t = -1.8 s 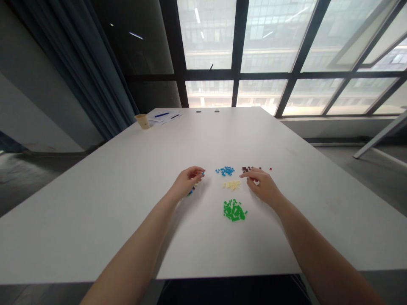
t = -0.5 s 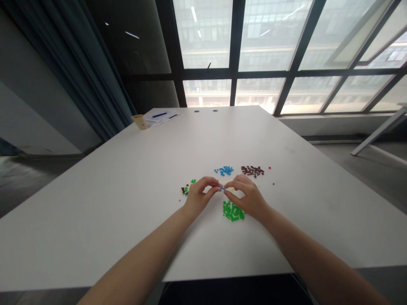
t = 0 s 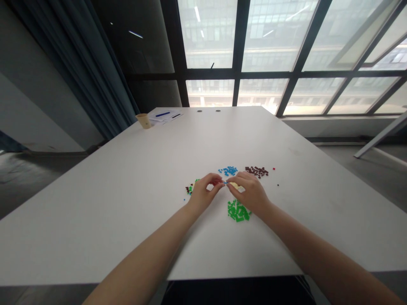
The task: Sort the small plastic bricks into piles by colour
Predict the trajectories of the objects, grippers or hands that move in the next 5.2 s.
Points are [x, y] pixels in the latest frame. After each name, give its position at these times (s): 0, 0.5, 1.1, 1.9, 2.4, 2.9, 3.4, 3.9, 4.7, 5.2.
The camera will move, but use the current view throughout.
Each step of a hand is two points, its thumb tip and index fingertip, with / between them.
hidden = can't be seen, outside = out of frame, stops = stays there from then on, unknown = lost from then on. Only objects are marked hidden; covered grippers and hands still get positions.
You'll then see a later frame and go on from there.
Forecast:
small blue brick: [226, 183] [224, 168] hidden hidden hidden hidden hidden hidden hidden hidden
left hand: [224, 184]/[222, 179] [191, 196]/[186, 190] [181, 192]/[185, 190] [231, 191]/[227, 178] [229, 188]/[227, 177] [227, 186]/[228, 179] [226, 185]/[225, 179] [193, 184]/[191, 184] [190, 184]/[195, 182] [215, 181]/[211, 174]
right hand: [230, 183]/[227, 183] [226, 166]/[225, 167] [244, 168]/[242, 171] [242, 180]/[238, 182] [242, 181]/[237, 183] [239, 185]/[234, 184] [232, 187]/[229, 187] [237, 166]/[236, 166] [249, 173]/[244, 173] [244, 178]/[239, 178]

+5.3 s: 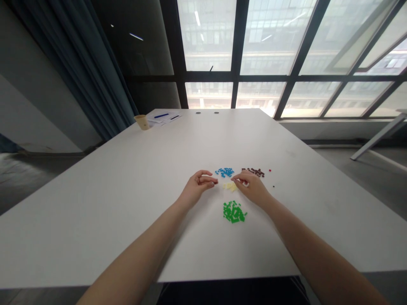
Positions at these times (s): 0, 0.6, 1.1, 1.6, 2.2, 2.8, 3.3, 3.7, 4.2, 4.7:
small brown brick: [216, 183] [222, 186] [233, 177] [254, 177] hidden hidden hidden hidden hidden hidden
left hand: [215, 183]/[211, 176] [221, 185]/[216, 178] [220, 184]/[215, 177] [216, 181]/[211, 175] [195, 179]/[194, 178] [189, 190]/[193, 187] [189, 186]/[192, 185] [204, 180]/[201, 176] [220, 184]/[217, 178] [221, 185]/[220, 181]
right hand: [237, 181]/[231, 181] [227, 188]/[225, 185] [237, 177]/[235, 176] [255, 176]/[254, 177] [258, 175]/[255, 175] [258, 178]/[253, 177] [262, 180]/[254, 180] [266, 167]/[259, 166] [239, 181]/[231, 181] [235, 184]/[228, 184]

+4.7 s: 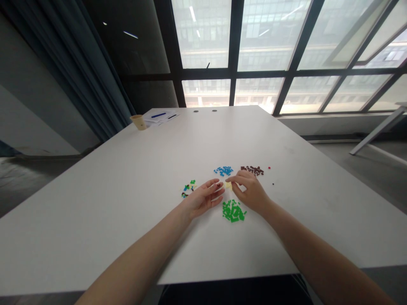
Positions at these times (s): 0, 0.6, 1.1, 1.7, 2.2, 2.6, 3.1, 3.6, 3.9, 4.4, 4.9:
small brown brick: [218, 191] [222, 188] [248, 174] hidden hidden hidden hidden hidden hidden hidden hidden
small green brick: hidden hidden hidden hidden hidden hidden hidden [209, 177] [218, 183] [221, 187] [226, 197]
left hand: [219, 185]/[218, 181] [222, 188]/[222, 184] [219, 186]/[218, 182] [195, 170]/[195, 169] [194, 182]/[196, 181] [195, 182]/[198, 184] [192, 178]/[197, 179] [209, 180]/[207, 166] [218, 185]/[213, 168] [221, 189]/[213, 167] [219, 184]/[213, 170]
right hand: [234, 183]/[226, 184] [226, 188]/[224, 188] [250, 173]/[249, 175] [254, 167]/[252, 167] [253, 169]/[249, 170] [252, 169]/[249, 170] [251, 169]/[248, 170] [246, 172]/[242, 173] [238, 178]/[234, 179] [229, 188]/[221, 185] [227, 196]/[223, 195]

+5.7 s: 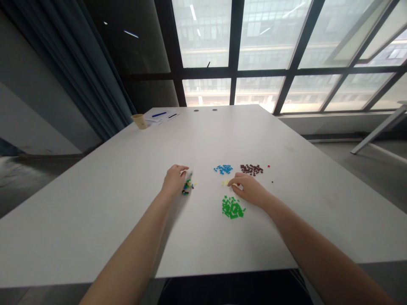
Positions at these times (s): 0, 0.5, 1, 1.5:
small pale yellow brick: hidden hidden [206, 172] [220, 188]
left hand: [186, 172]/[190, 170] [190, 174]/[192, 175] [206, 172]/[206, 173] [220, 186]/[221, 187]
right hand: [234, 187]/[228, 188] [245, 170]/[240, 170] [243, 171]/[238, 172] [241, 173]/[236, 174]

